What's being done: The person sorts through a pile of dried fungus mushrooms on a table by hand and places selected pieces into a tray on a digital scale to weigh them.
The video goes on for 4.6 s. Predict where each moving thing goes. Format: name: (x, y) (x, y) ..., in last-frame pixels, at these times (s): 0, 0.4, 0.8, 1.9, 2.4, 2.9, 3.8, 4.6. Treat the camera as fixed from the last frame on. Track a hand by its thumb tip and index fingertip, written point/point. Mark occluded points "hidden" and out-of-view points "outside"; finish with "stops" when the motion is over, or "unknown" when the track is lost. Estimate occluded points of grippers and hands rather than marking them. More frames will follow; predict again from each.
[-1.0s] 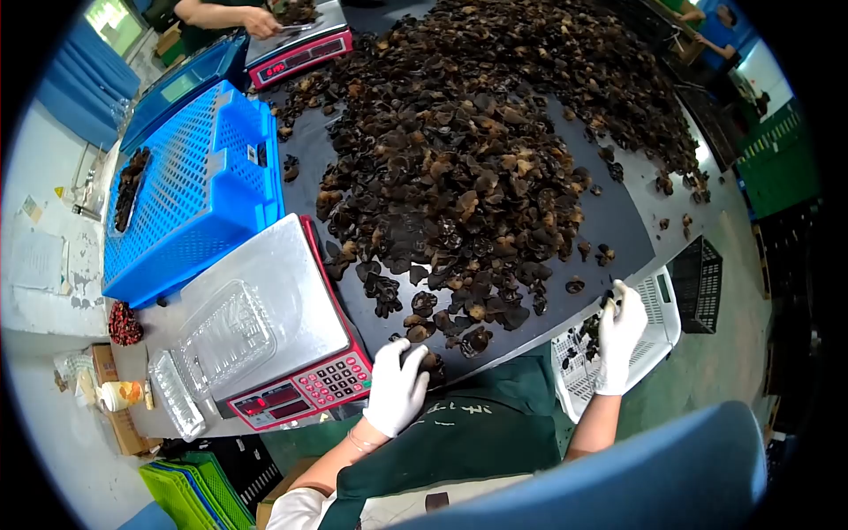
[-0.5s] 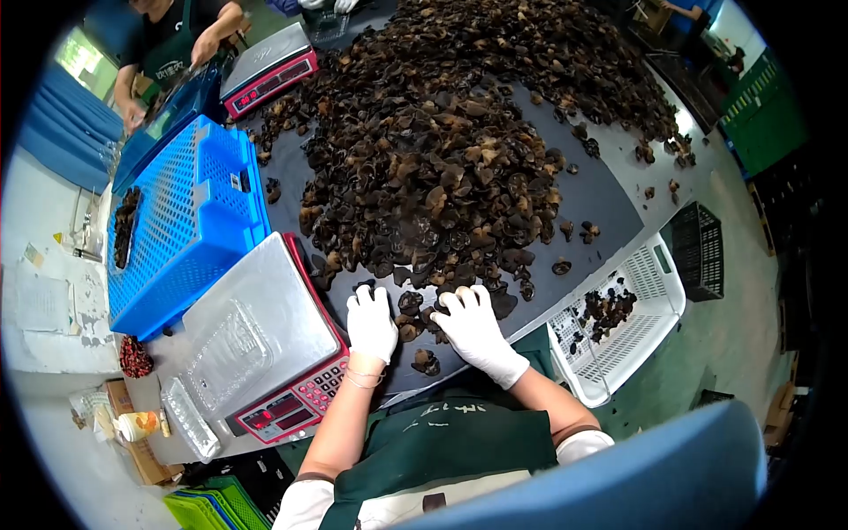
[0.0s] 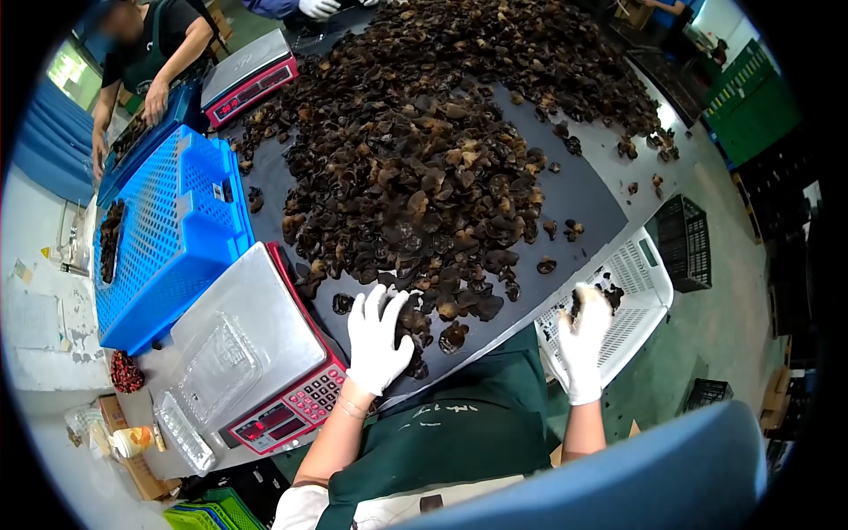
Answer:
handful of dark dried mushrooms: (424, 325) (413, 335) (426, 334) (289, 347) (221, 366) (247, 354) stops
dark dried mushroom piece: hidden hidden hidden hidden hidden hidden (409, 284) (592, 280)
left hand: (405, 337)/(402, 295) (388, 333)/(379, 301) (378, 295)/(347, 279) (262, 365)/(256, 353) (188, 379)/(182, 368) (222, 371)/(200, 348) (395, 359)/(384, 326) (394, 303)/(388, 282)
right hand: (561, 315)/(579, 286) (432, 359)/(432, 316) (449, 382)/(467, 321) (293, 390)/(243, 366) (216, 388)/(193, 361) (245, 374)/(218, 333) (407, 299)/(406, 268) (580, 277)/(586, 263)

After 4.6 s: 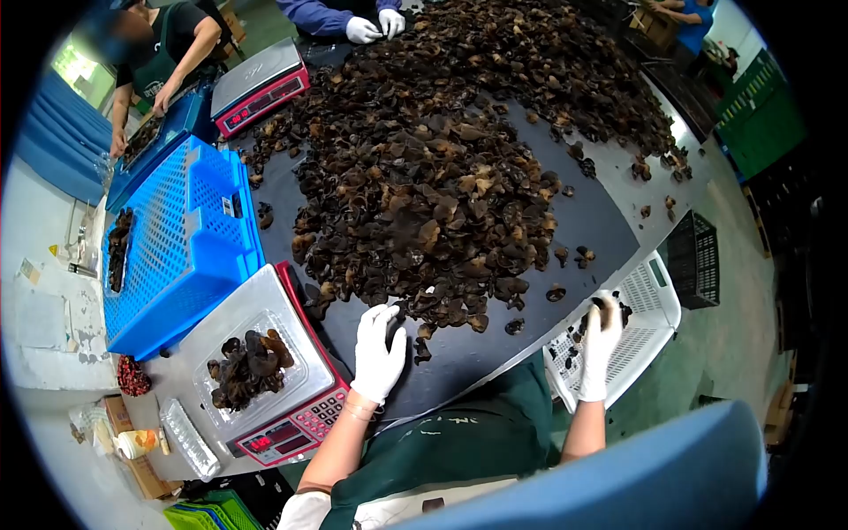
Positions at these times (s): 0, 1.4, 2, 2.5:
handful of dark dried mushrooms: hidden (426, 345) (233, 390) (220, 380)
left hand: (403, 331)/(397, 310) (437, 349)/(419, 322) (230, 388)/(211, 372) (218, 390)/(204, 376)
right hand: (588, 308)/(595, 294) (431, 356)/(415, 325) (248, 406)/(212, 382) (241, 394)/(206, 365)

